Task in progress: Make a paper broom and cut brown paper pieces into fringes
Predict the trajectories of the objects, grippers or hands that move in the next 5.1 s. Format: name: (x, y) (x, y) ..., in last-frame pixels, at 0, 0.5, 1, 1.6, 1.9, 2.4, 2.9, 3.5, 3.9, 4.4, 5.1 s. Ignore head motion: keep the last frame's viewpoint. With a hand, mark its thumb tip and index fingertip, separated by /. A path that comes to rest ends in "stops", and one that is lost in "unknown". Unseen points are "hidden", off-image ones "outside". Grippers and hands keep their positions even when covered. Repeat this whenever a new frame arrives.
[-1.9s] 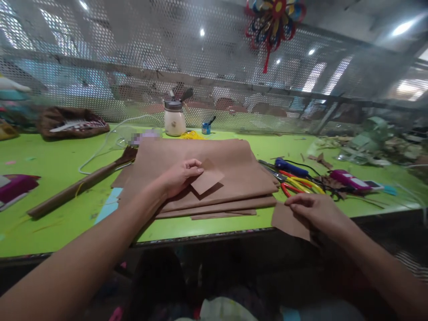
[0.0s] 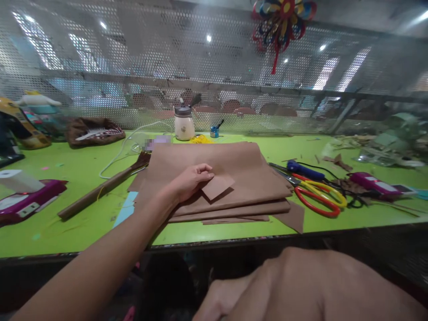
left hand: (217, 177)/(214, 175) (216, 177)/(214, 174) (216, 177)/(214, 175) (214, 181)/(216, 176) (216, 181)/(217, 178) (213, 175)/(211, 172) (217, 173)/(213, 184) stops

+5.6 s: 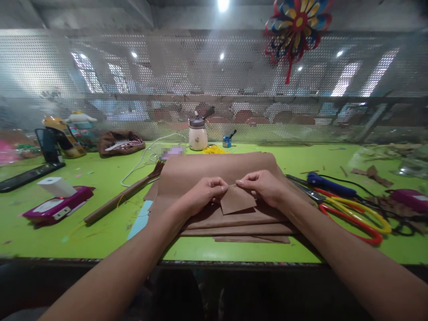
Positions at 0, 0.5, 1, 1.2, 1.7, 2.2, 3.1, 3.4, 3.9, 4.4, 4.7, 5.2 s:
left hand: (229, 188)/(227, 193) (229, 188)/(224, 191) (227, 187)/(226, 188) (230, 192)/(231, 194) (229, 185)/(230, 189) (228, 191)/(223, 188) (230, 187)/(226, 198) (230, 188)/(229, 196) (231, 186)/(219, 199) (230, 189)/(227, 198) stops
right hand: (238, 183)/(242, 189) (243, 181)/(236, 181) (244, 186)/(235, 176) (240, 197)/(233, 193) (235, 193)/(233, 196) (238, 189)/(237, 188) (234, 192)/(230, 189) (233, 191)/(236, 194) (235, 188)/(236, 194) (235, 189)/(237, 197) (235, 190)/(237, 199) (236, 187)/(241, 196)

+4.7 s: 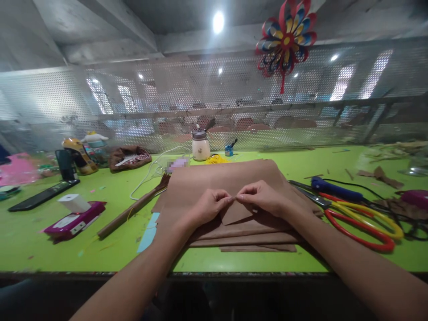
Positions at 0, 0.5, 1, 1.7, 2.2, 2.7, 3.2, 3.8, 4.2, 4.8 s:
left hand: (233, 199)/(232, 207) (233, 198)/(231, 206) (236, 198)/(232, 206) (235, 200)/(233, 207) (235, 199)/(231, 206) (232, 197)/(233, 203) (228, 187)/(234, 197) (234, 201)/(232, 196) (234, 195)/(227, 211) (234, 198)/(233, 208)
right hand: (238, 199)/(241, 207) (240, 196)/(245, 204) (242, 193)/(244, 198) (238, 199)/(244, 209) (245, 197)/(247, 203) (247, 197)/(237, 190) (240, 198)/(238, 205) (242, 199)/(238, 197) (239, 198)/(234, 198) (239, 197)/(238, 201)

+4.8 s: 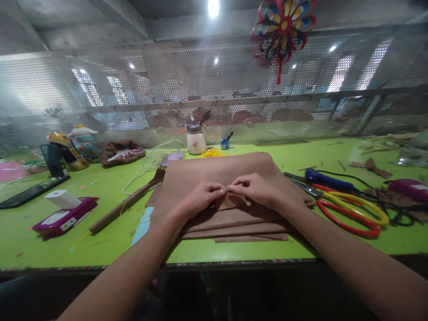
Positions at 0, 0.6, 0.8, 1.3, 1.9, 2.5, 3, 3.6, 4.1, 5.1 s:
small brown paper rectangle: (231, 201) (232, 202) (232, 202) (233, 199) (234, 197) (234, 192) (232, 189) (230, 197) (228, 197) (228, 201)
left hand: (227, 190)/(227, 201) (229, 191)/(227, 201) (229, 192)/(228, 200) (229, 192)/(226, 199) (228, 192)/(228, 195) (224, 187)/(223, 190) (221, 181)/(226, 191) (224, 191)/(220, 190) (226, 185)/(219, 203) (228, 191)/(226, 201)
right hand: (232, 189)/(232, 194) (233, 190)/(234, 193) (233, 189)/(235, 193) (234, 183)/(242, 191) (235, 183)/(237, 188) (240, 178)/(233, 173) (235, 185)/(231, 188) (235, 188)/(231, 187) (233, 189)/(229, 188) (235, 192)/(230, 192)

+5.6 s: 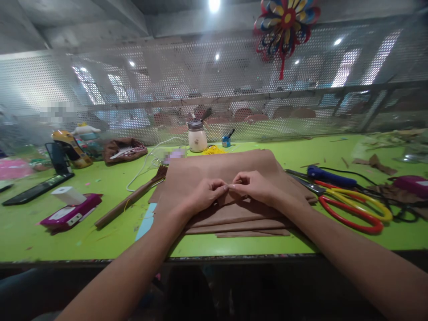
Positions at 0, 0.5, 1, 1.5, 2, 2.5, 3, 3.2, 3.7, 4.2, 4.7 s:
small brown paper rectangle: (231, 196) (233, 193) (234, 194) (235, 190) (234, 187) (230, 186) (229, 195) (231, 194) (230, 195) (233, 192) (233, 192)
left hand: (230, 188)/(228, 197) (229, 186)/(225, 198) (229, 187)/(224, 198) (228, 185)/(226, 195) (224, 181)/(222, 187) (223, 179)/(227, 184) (227, 190)/(226, 189) (224, 192)/(226, 189) (228, 187)/(229, 197) (230, 186)/(232, 195) (232, 189)/(230, 195)
right hand: (232, 188)/(236, 189) (237, 182)/(239, 185) (234, 178)/(233, 185) (235, 179)/(240, 187) (241, 178)/(233, 170) (237, 184)/(231, 185) (234, 190)/(230, 188) (236, 190)/(231, 187) (235, 187)/(228, 188) (235, 180)/(237, 190) (233, 184)/(234, 189)

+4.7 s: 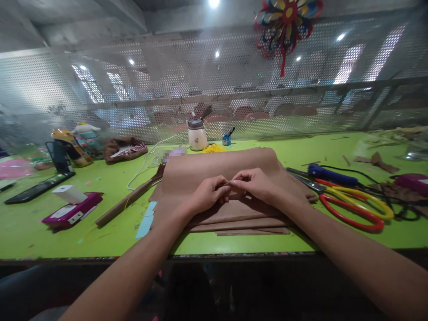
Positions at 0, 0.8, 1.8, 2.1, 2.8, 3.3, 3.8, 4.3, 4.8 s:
left hand: (232, 188)/(229, 193) (230, 184)/(234, 187) (230, 188)/(232, 191) (230, 185)/(228, 192) (231, 186)/(228, 194) (229, 187)/(228, 191) (224, 183)/(225, 187) (222, 178)/(227, 187) (225, 188)/(224, 185)
right hand: (233, 182)/(234, 187) (236, 179)/(232, 178) (233, 185)/(234, 186) (233, 184)/(235, 187) (232, 183)/(237, 191) (239, 181)/(241, 189) (242, 172)/(235, 167) (236, 183)/(229, 185) (234, 189)/(231, 186)

